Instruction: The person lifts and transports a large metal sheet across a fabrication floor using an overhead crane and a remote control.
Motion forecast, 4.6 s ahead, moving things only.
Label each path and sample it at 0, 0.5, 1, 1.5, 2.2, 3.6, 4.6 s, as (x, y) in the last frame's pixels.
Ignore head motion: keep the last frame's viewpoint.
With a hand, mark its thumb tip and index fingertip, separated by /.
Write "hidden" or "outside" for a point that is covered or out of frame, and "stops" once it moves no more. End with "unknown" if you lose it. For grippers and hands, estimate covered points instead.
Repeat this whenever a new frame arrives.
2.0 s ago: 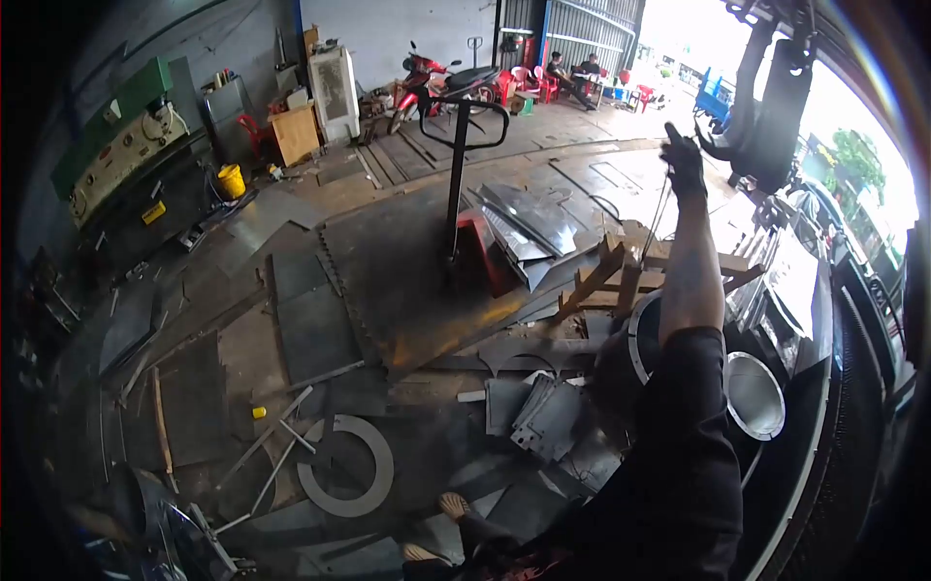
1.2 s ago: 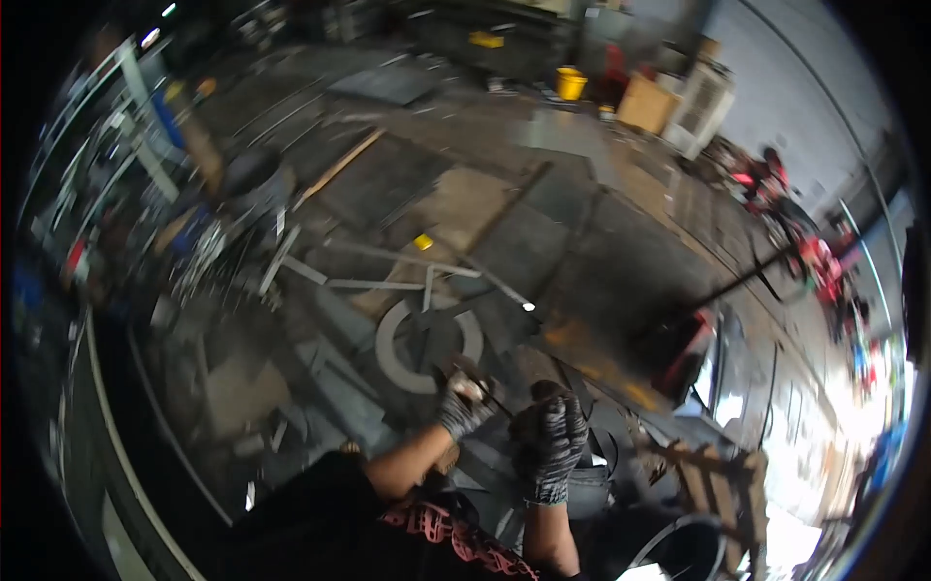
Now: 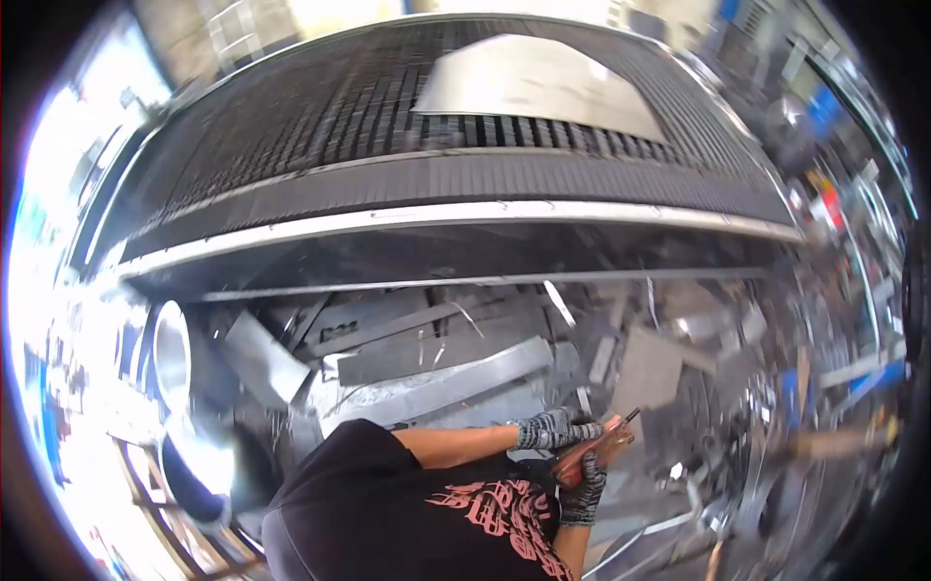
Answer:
orange crane remote control: (594, 452) (550, 359) (601, 352) (598, 365) (532, 416) (477, 434) (472, 435)
left hand: (596, 434)/(589, 429) (534, 353)/(534, 345) (590, 337)/(579, 322) (603, 371)/(570, 345) (542, 428)/(491, 405) (470, 438)/(453, 423) (466, 439)/(457, 425)
right hand: (590, 459)/(594, 440) (552, 375)/(550, 351) (614, 360)/(599, 328) (611, 360)/(590, 342) (536, 406)/(516, 390) (483, 427)/(468, 407) (475, 427)/(467, 418)

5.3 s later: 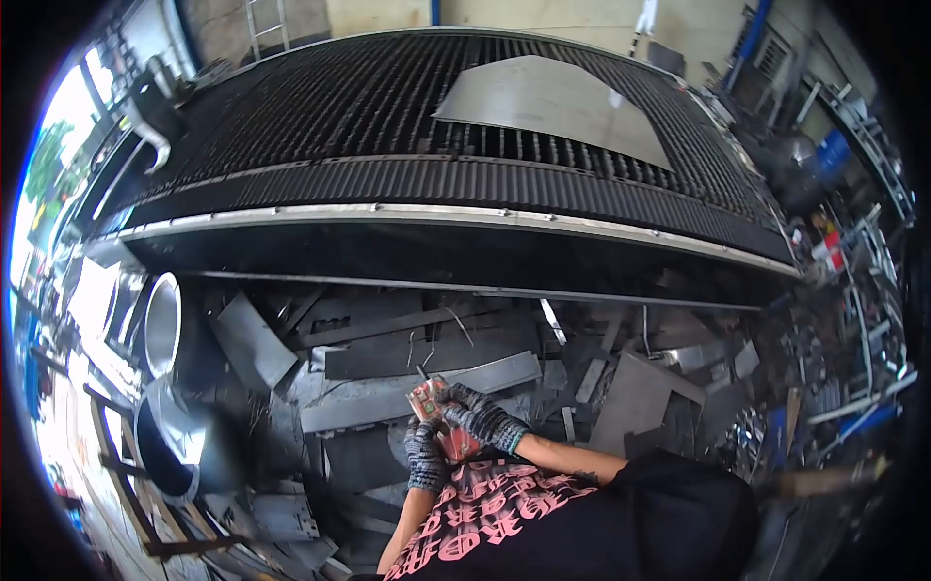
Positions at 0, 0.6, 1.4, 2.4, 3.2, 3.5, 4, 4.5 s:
orange crane remote control: (441, 418) (493, 400) (623, 309) (587, 201) (550, 166) (537, 176) (528, 182) (508, 186)
steel lifting hook on chain: (154, 123) (154, 123) (154, 123) (154, 123) (154, 123) (154, 123) (154, 123) (545, 65)
left hand: (436, 420)/(435, 410) (486, 398)/(486, 389) (621, 306)/(609, 303) (583, 192)/(578, 194) (544, 162)/(541, 164) (530, 177)/(530, 177) (520, 182)/(521, 184) (496, 184)/(498, 185)
right hand: (444, 410)/(440, 400) (497, 396)/(493, 382) (629, 302)/(627, 293) (589, 200)/(588, 195) (561, 157)/(561, 149) (574, 126)/(574, 119) (531, 28)/(539, 24) (542, 22)/(550, 19)

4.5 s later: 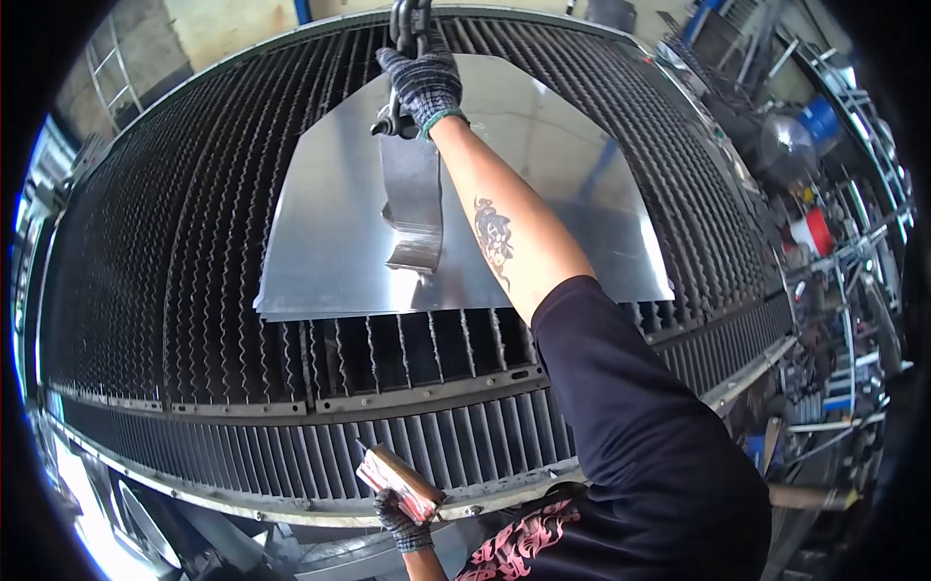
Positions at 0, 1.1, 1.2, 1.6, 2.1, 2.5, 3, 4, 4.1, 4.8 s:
orange crane remote control: (399, 484) (504, 366) (508, 340) (523, 303) (542, 315) (533, 324) (526, 321) (508, 273) (506, 274) (520, 268)
steel lifting hook on chain: (412, 196) (558, 122) (561, 116) (575, 118) (595, 121) (561, 122) (526, 114) (668, 168) (669, 172) (657, 164)
steel lifting hook on chain: hidden hidden (526, 122) (544, 123) (556, 133) (523, 131) (483, 127) (559, 135) stops
left hand: (381, 496)/(383, 492) (494, 364)/(489, 350) (500, 336)/(489, 324) (523, 300)/(504, 287) (545, 312)/(531, 299) (538, 321)/(517, 307) (521, 311)/(511, 302) (500, 261)/(500, 262) (498, 262)/(496, 264) (513, 255)/(514, 258)
right hand: (382, 57)/(412, 32) (573, 46)/(576, 42) (576, 47)/(578, 44) (592, 51)/(592, 49) (606, 51)/(606, 48) (575, 46)/(574, 49) (547, 48)/(552, 49) (678, 130)/(689, 130) (680, 131)/(692, 132) (633, 145)/(636, 135)

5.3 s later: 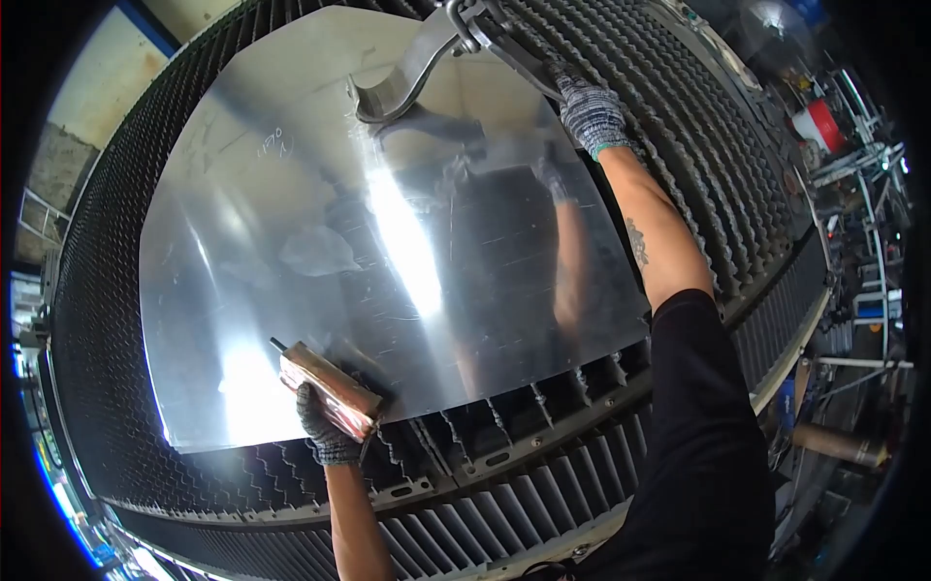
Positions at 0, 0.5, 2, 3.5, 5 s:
orange crane remote control: (330, 391) (332, 391) (314, 400) (329, 397) (143, 434)
steel lifting hook on chain: (524, 61) (493, 69) (476, 64) hidden hidden
steel lifting hook on chain: (407, 73) (407, 73) (407, 73) (257, 132) (105, 304)
left hand: (302, 392)/(326, 368) (301, 394)/(326, 369) (283, 399)/(313, 367) (308, 391)/(329, 373) (136, 436)/(141, 419)
right hand: (572, 99)/(558, 76) (544, 88)/(532, 65) (500, 102)/(503, 54) (213, 141)/(221, 127) (68, 268)/(79, 275)

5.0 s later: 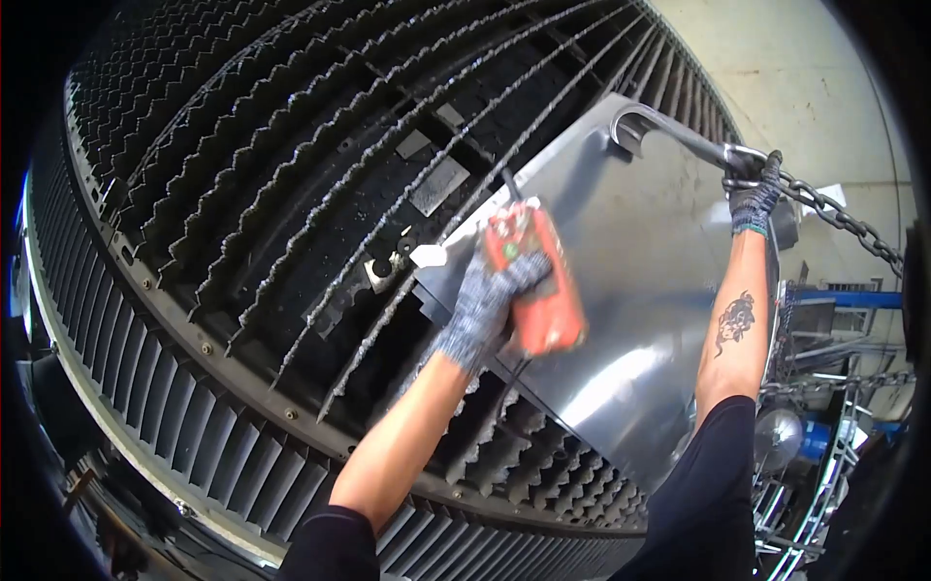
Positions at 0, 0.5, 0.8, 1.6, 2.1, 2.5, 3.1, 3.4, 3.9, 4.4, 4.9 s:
orange crane remote control: (534, 277) (551, 287) (570, 290) (581, 307) (583, 315) (580, 313) (579, 321) (586, 321) (599, 321) (605, 320) (626, 336)
steel lifting hook on chain: (669, 134) (688, 212) (686, 200) (637, 130) (643, 149) (830, 289) stops
stack of shiny metal sheets: (618, 283) (618, 283) (618, 283) (618, 283) (618, 283) (618, 283) (618, 283) (618, 283) (618, 283) (618, 283) (645, 314)
left hand: (535, 265)/(528, 237) (562, 269)/(555, 250) (578, 272)/(569, 253) (568, 272)/(574, 267) (576, 271)/(589, 276) (574, 273)/(585, 275) (571, 276)/(586, 286) (579, 276)/(592, 288) (589, 279)/(595, 284) (601, 274)/(624, 291) (625, 293)/(659, 301)
right hand: (777, 159)/(756, 162) (738, 267)/(734, 258) (736, 256)/(734, 242) (683, 164)/(682, 158) (680, 176)/(668, 174) (636, 228)/(646, 214) (608, 397)/(624, 377) (614, 398)/(629, 380) (620, 398)/(633, 379) (627, 403)/(642, 384) (641, 408)/(654, 385)

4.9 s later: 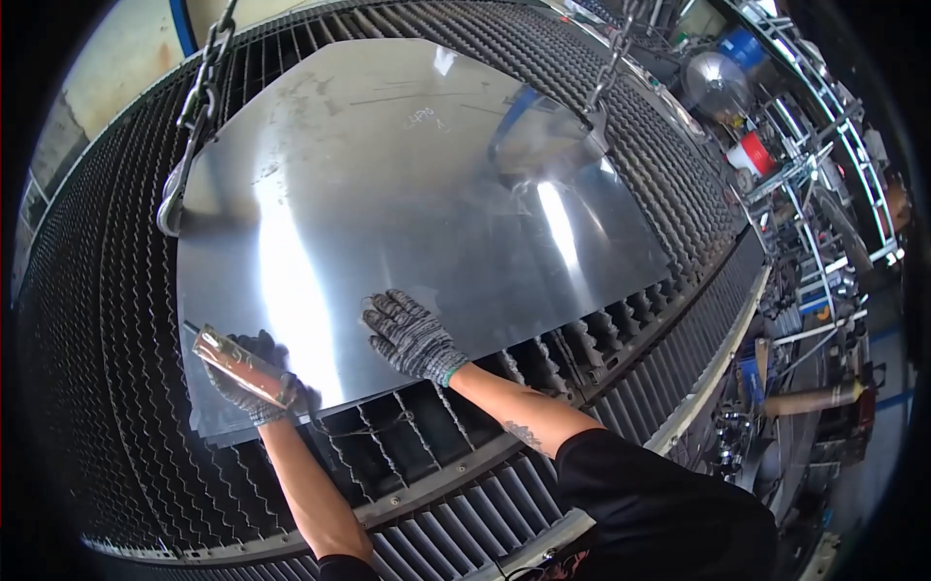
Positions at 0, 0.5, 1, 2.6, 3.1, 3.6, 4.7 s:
orange crane remote control: (247, 367) (219, 354) (255, 383) hidden hidden hidden (722, 464)
stack of shiny metal sheets: (400, 218) (403, 210) (444, 217) (836, 286) stops
left hand: (207, 369)/(221, 339) (178, 360)/(191, 320) (214, 387)/(225, 350) unknown
right hand: (376, 339)/(369, 309) (382, 331)/(376, 298) (399, 353)/(390, 318) unknown

